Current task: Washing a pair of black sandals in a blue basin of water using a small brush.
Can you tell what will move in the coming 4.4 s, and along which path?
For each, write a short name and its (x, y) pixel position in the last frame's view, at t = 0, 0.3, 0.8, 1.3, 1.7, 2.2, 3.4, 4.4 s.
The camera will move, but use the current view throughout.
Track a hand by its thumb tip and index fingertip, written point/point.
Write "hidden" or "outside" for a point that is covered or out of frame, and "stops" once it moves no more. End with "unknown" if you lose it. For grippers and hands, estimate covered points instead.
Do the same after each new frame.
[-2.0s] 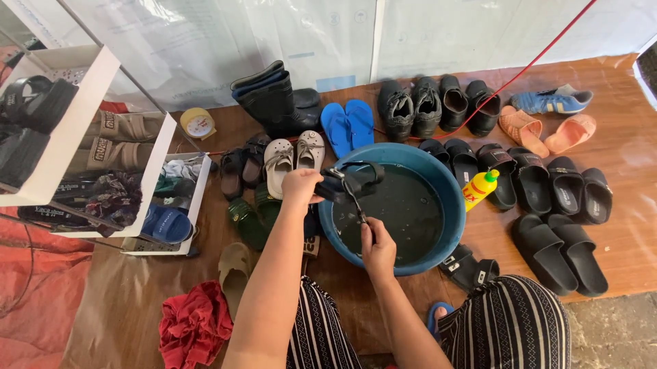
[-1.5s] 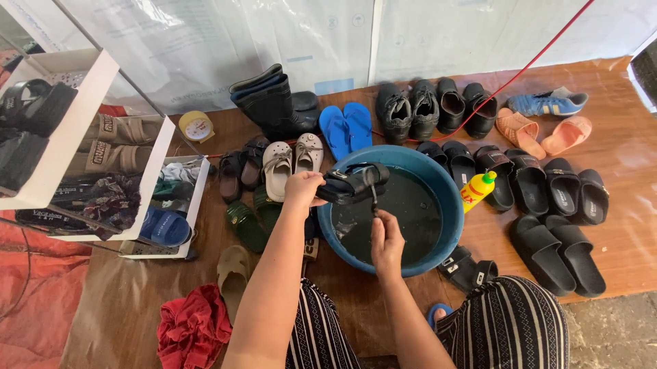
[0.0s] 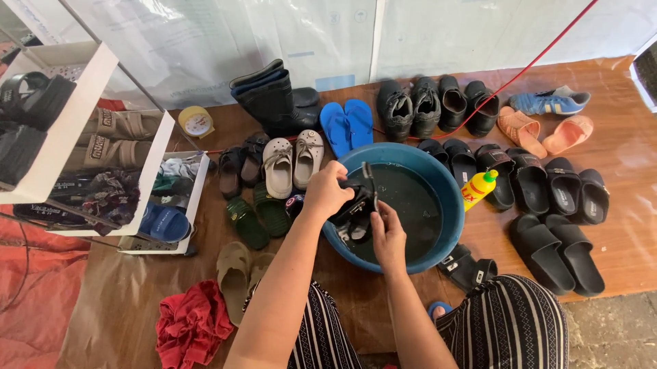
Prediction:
black strap sandal: (354, 208) (358, 218) (364, 222) (352, 214) (342, 209) (349, 208) (347, 202) (357, 198)
small black toothbrush: (372, 189) (373, 191) (394, 190) (395, 191) (382, 213) (368, 193) (369, 196) (380, 204)
left hand: (349, 192)/(343, 176) (359, 204)/(359, 186) (362, 213)/(370, 181) (350, 197)/(352, 185) (338, 187)/(336, 184) (341, 188)/(338, 184) (336, 182)/(333, 179) (345, 180)/(338, 171)
right hand: (374, 214)/(379, 204) (361, 222)/(377, 202) (373, 218)/(384, 205) (395, 212)/(396, 205) (388, 231)/(387, 223) (372, 215)/(371, 208) (376, 216)/(376, 205) (384, 220)/(381, 214)

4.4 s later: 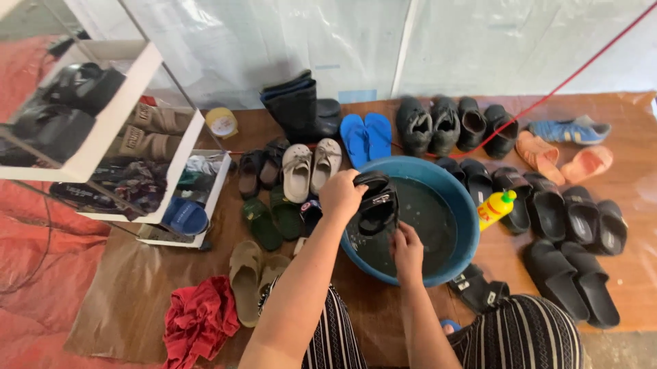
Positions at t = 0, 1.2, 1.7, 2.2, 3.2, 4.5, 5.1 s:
black strap sandal: (375, 206) (406, 197) (410, 213) (406, 219) (401, 216) (417, 228) (405, 236)
small black toothbrush: (395, 214) (404, 168) (405, 197) (442, 193) (447, 203) (417, 205) (437, 211)
left hand: (364, 188)/(358, 179) (409, 217)/(402, 215) (394, 204)/(399, 210) (394, 208)/(396, 218) (396, 216)/(395, 210) (427, 239)/(426, 239) (413, 239)/(420, 225)
right hand: (398, 230)/(396, 224) (418, 190)/(432, 184) (421, 220)/(436, 213) (452, 201)/(453, 195) (475, 211)/(468, 201) (439, 209)/(436, 209) (462, 207)/(455, 208)

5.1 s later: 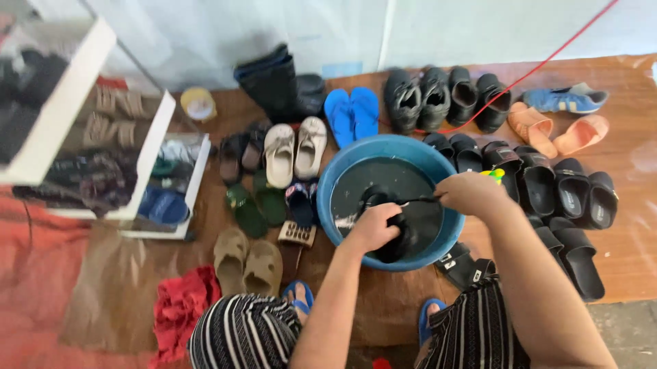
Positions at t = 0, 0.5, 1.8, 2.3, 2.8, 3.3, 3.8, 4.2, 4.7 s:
black strap sandal: (388, 225) (351, 203) (345, 192) (347, 189) (344, 187) (343, 183) (342, 179) (337, 174) (342, 175)
small black toothbrush: (421, 200) (408, 207) (364, 207) (360, 207) (365, 203) (365, 199) (387, 201) (339, 201) (348, 198)
left hand: (395, 229)/(403, 215) (333, 188)/(343, 201) (325, 173)/(339, 185) (329, 172)/(338, 187) (325, 170)/(337, 182) (321, 168)/(336, 180) (314, 166)/(329, 176) (312, 163)/(322, 172) (315, 167)/(331, 169)
right hand: (446, 197)/(439, 198) (430, 203)/(426, 204) (379, 214)/(370, 205) (380, 215)/(373, 206) (386, 218)/(381, 207) (389, 220)/(384, 210) (401, 222)/(398, 215) (351, 229)/(350, 214) (357, 223)/(357, 211)

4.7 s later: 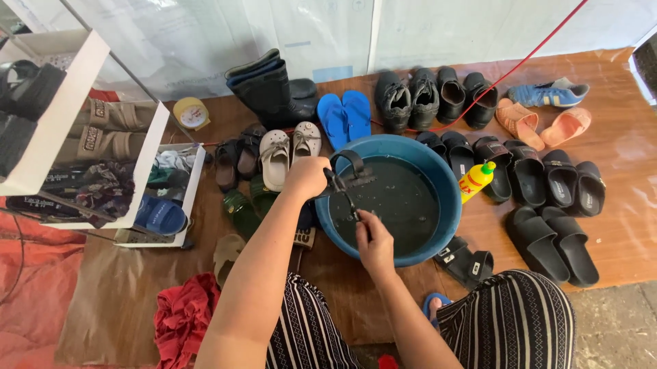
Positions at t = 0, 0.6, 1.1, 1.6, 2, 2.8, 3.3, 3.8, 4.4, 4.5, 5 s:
black strap sandal: (341, 178) (344, 179) (339, 185) (336, 188) (337, 186) (339, 183) (340, 185) (335, 187) (329, 185) stops
small black toothbrush: (348, 200) (364, 199) (381, 199) (385, 206) (358, 199) (350, 200) (358, 199) (381, 225) (349, 200) (360, 197) (359, 200)
right hand: (360, 225)/(359, 213) (371, 225)/(372, 213) (385, 224)/(387, 214) (394, 229)/(390, 219) (367, 231)/(365, 211) (365, 230)/(359, 212) (370, 228)/(366, 211) (390, 243)/(388, 234) (363, 229)/(356, 208) (373, 228)/(369, 206) (374, 229)/(367, 208)

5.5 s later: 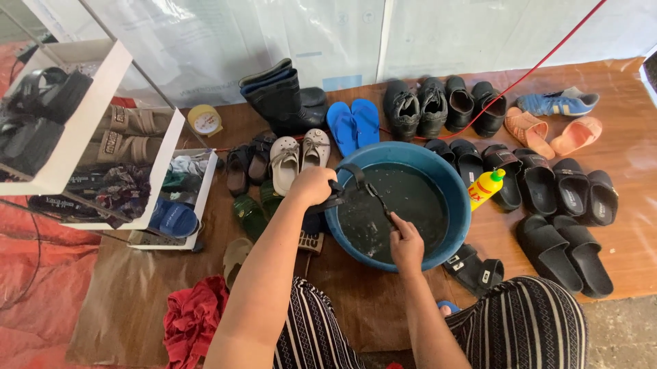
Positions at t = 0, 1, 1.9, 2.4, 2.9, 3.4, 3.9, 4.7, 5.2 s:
black strap sandal: (341, 191) (352, 198) (364, 188) (351, 192) (355, 202) (367, 198) (354, 189) (365, 187) (378, 177)
small black toothbrush: (382, 204) (375, 172) (402, 167) (391, 190) (406, 186) (411, 186) (374, 200) (412, 208) (432, 196)
left hand: (321, 183)/(337, 181) (323, 187)/(336, 193) (348, 176)/(339, 190) (345, 178)/(341, 185) (343, 186)/(333, 197) (366, 190)/(351, 189) (350, 167)/(340, 171) (364, 173)/(354, 176) (373, 172)/(361, 173)
right hand: (397, 233)/(391, 213) (376, 199)/(377, 200) (410, 193)/(411, 182) (405, 215)/(404, 199) (407, 210)/(414, 202) (401, 208)/(401, 208) (392, 224)/(390, 204) (437, 232)/(434, 216) (440, 220)/(444, 206)

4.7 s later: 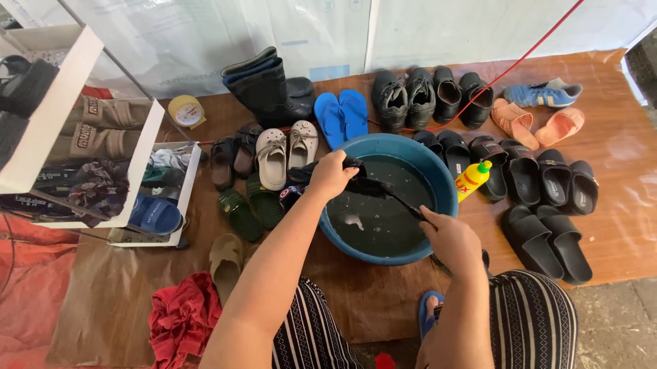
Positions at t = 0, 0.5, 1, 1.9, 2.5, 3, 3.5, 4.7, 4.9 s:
black strap sandal: (354, 181) (368, 171) (356, 170) (374, 175) (380, 168) (389, 175) (377, 197) (365, 199) (365, 200)
small black toothbrush: (402, 202) (421, 189) (383, 227) (390, 145) (421, 149) (423, 150) (423, 168) (390, 219) (388, 227)
left hand: (353, 167)/(343, 171) (362, 166)/(351, 168) (356, 156)/(350, 165) (359, 140)/(356, 156) (365, 142)/(372, 159) (387, 166)/(360, 178) (390, 214)/(388, 192) (351, 200)/(368, 190) (349, 202)/(364, 189)
right hand: (427, 225)/(424, 209) (430, 213)/(433, 199) (391, 241)/(388, 236) (402, 174)/(396, 154) (421, 160)/(426, 144) (417, 167)/(438, 165) (408, 195)/(451, 183) (398, 230)/(402, 224) (396, 243)/(393, 239)

